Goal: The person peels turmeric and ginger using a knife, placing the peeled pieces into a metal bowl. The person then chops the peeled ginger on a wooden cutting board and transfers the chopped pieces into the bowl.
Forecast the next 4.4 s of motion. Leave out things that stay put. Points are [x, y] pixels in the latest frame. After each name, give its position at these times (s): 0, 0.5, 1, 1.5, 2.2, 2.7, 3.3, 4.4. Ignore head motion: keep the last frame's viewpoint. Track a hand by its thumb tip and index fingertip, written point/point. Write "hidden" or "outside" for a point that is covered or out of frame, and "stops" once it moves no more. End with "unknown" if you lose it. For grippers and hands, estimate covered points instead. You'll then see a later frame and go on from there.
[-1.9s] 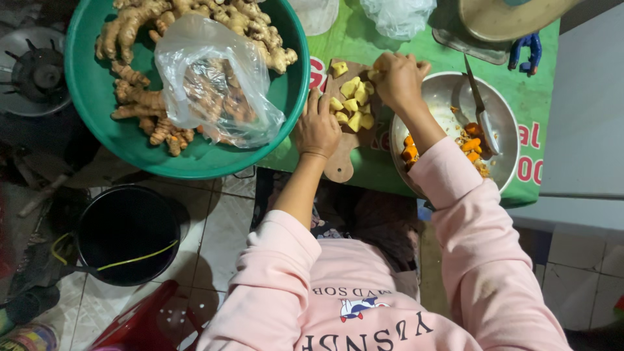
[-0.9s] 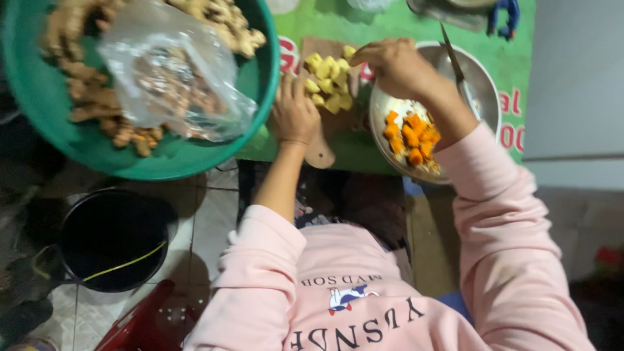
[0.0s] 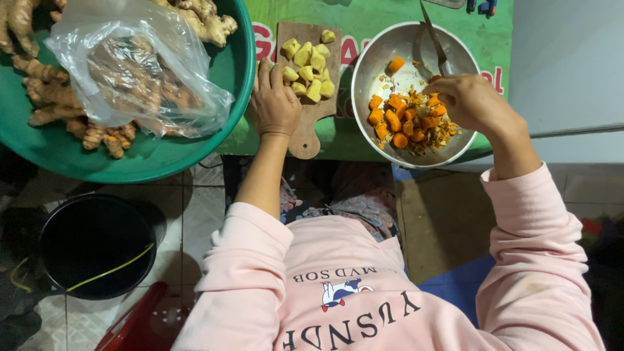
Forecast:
peeled ginger chunk: hidden [422, 107] [427, 98] [315, 105] [309, 110] stops
round orange turmeric piece: hidden hidden hidden hidden hidden hidden [364, 79] [292, 38]
right hand: [445, 96]/[426, 89] [422, 119]/[425, 104] [422, 97]/[416, 88] [315, 115]/[312, 104] [388, 83]/[382, 78] [391, 109]/[392, 92] [364, 88]/[357, 73] [302, 37]/[300, 28]

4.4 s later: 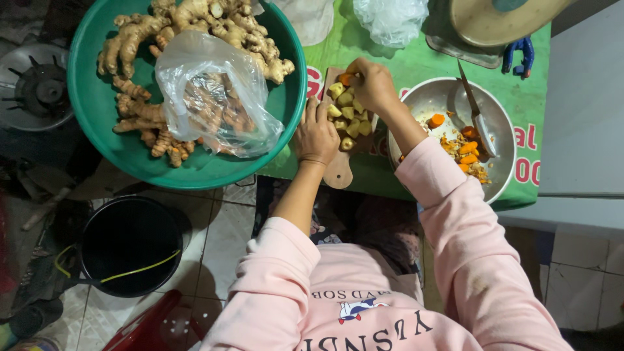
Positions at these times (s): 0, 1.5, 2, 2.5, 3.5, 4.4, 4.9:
pile of chopped ginger: [349, 111] [353, 103] [354, 104] [351, 97] [353, 103] [349, 100] [352, 104]
small peeled ginger chunk: [376, 84] [376, 84] [376, 84] [376, 84] [376, 84] [362, 88] [363, 89]
left hand: [327, 121]/[324, 102] [327, 121]/[324, 102] [330, 116]/[329, 100] [332, 111]/[333, 94] [339, 113]/[338, 91] [346, 113]/[346, 85] [341, 86]/[338, 65]
right hand: [353, 78]/[352, 70] [332, 120]/[330, 98] [339, 125]/[338, 108] [339, 108]/[346, 91] [347, 119]/[360, 92] [360, 102]/[362, 84] [344, 119]/[372, 90]

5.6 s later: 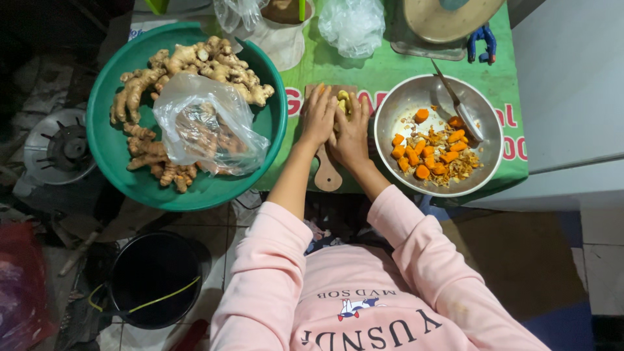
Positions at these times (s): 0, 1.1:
orange turmeric piece: [421, 115] [393, 89]
left hand: [333, 99]/[329, 86] [315, 112]/[307, 96]
right hand: [327, 125]/[331, 96] [391, 99]/[388, 83]

